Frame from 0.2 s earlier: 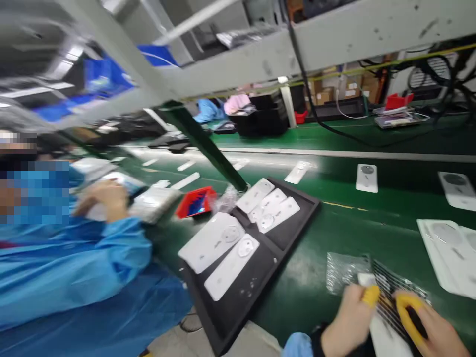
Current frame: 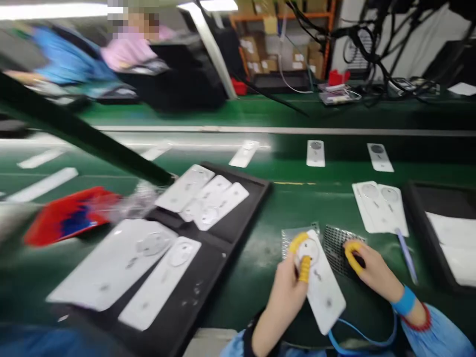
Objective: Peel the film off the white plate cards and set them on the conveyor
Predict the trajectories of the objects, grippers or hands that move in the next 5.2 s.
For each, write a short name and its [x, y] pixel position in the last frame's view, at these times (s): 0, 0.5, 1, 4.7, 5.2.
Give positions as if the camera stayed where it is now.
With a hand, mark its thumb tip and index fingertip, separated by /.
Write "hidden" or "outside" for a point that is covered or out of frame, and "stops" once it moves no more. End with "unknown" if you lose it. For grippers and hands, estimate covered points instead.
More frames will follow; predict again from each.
white plate card: [318, 281] [352, 313] [348, 291] [382, 177] hidden
white plate card: [316, 153] [316, 153] [316, 153] [316, 153] [383, 147]
left hand: [322, 263]/[318, 259] [340, 287]/[335, 253] [340, 296]/[334, 262] unknown
right hand: [356, 259]/[348, 254] [343, 278]/[340, 275] [358, 282]/[339, 277] [383, 180]/[383, 180] [360, 171]/[363, 169]

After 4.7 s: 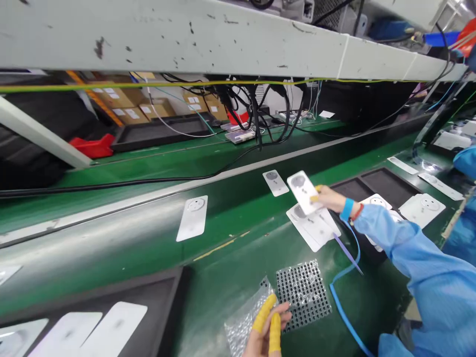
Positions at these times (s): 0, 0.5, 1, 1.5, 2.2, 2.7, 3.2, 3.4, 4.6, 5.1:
white plate card: [275, 182] [278, 182] [278, 179] [241, 342] [303, 336] [311, 350] [306, 343] [271, 330] [295, 330] [300, 327]
sheet of black dot stickers: [303, 294] [303, 294] [303, 294] [303, 291] [304, 295] [301, 303] [301, 297] [300, 286] [288, 282] [288, 282]
right hand: [306, 195]/[307, 194] [286, 196]/[289, 192] [270, 179]/[273, 177] [314, 317]/[305, 301] [318, 312]/[313, 306] [309, 313]/[305, 313] [312, 307]/[309, 312] [313, 291]/[312, 296] [293, 333]/[304, 290] [296, 335]/[308, 286]

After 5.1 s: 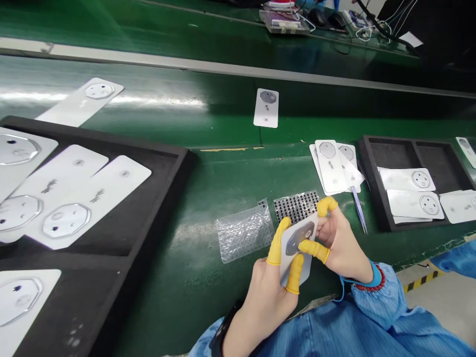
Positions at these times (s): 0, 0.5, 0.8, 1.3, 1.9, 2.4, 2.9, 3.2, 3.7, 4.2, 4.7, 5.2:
white plate card: [299, 250] [294, 262] [289, 264] [227, 249] [290, 253] [293, 261] [300, 249] [308, 249] [313, 256] [315, 268] [313, 270] [315, 282]
sheet of black dot stickers: [297, 208] [297, 208] [297, 208] [298, 219] [301, 225] [297, 229] [302, 209] stops
left hand: [295, 259]/[290, 226] [294, 254]/[281, 219] [291, 250]/[282, 238] [229, 233]/[218, 219] [298, 238]/[298, 248] [289, 232]/[290, 245] [294, 256]/[281, 224] [299, 263]/[307, 243] [305, 266]/[315, 252] [312, 264]/[311, 238] [315, 268]/[307, 234] [320, 274]/[310, 242]
right hand: [294, 255]/[317, 221] [304, 236]/[316, 211] [302, 242]/[310, 216] [304, 231]/[300, 215] [308, 243]/[300, 235] [298, 244]/[292, 248] [307, 237]/[305, 238] [308, 238]/[306, 238] [313, 241]/[325, 204] [314, 246]/[323, 198] [318, 255]/[306, 243] [324, 266]/[308, 252]

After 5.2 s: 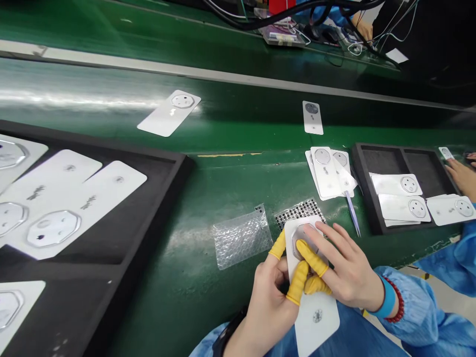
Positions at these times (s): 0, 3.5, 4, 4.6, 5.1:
white plate card: [312, 117] [337, 126] [333, 105] [255, 245] [279, 254]
sheet of black dot stickers: [299, 213] [299, 213] [299, 213] [318, 224] [295, 243]
right hand: [320, 268]/[304, 255] [336, 120]/[344, 119] [328, 138]/[325, 139] [318, 228]/[313, 221] [297, 245]/[291, 244]

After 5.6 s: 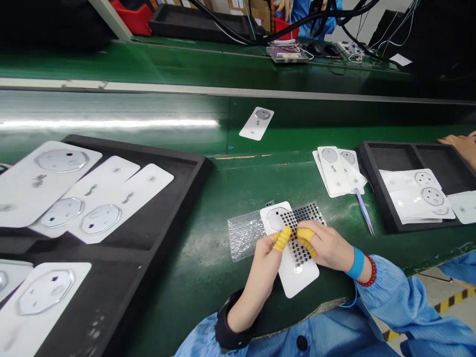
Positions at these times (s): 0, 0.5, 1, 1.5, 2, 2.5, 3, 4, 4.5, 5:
white plate card: [289, 249] [292, 244] [295, 245] [301, 250] [300, 258] [300, 259] [284, 251] [286, 253] [303, 262] [303, 271]
sheet of black dot stickers: [305, 231] [322, 224] [316, 229] [310, 208] [310, 208] [310, 208] [319, 225] [315, 221] [307, 237] [306, 241]
left hand: [293, 234]/[296, 241] [297, 252]/[270, 217] [299, 258]/[292, 224] [299, 257]/[287, 217] [300, 255]/[289, 216] [300, 257]/[291, 224] [287, 238]/[278, 221] [280, 224]/[263, 204] [305, 235]/[303, 240] [296, 236]/[297, 240]
right hand: [303, 243]/[294, 240] [312, 230]/[311, 231] [300, 236]/[299, 237] [303, 236]/[311, 211] [303, 238]/[308, 209] [300, 239]/[307, 211] [315, 234]/[315, 206] [338, 226]/[331, 216] [308, 230]/[300, 231] [305, 236]/[296, 232]

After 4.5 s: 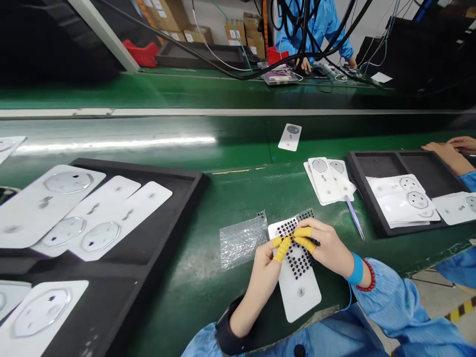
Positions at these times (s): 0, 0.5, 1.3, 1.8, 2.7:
white plate card: [295, 270] [295, 279] [283, 254] [292, 265] [297, 278]
sheet of black dot stickers: [298, 245] [298, 249] [313, 240] [308, 237] hidden
left hand: [297, 243]/[296, 248] [288, 245]/[289, 248] [282, 246]/[253, 222] [294, 268]/[291, 238] [299, 259]/[297, 233]
right hand: [299, 238]/[292, 239] [297, 244]/[288, 241] [312, 230]/[310, 231] [288, 246]/[285, 245] [288, 244]/[293, 224]

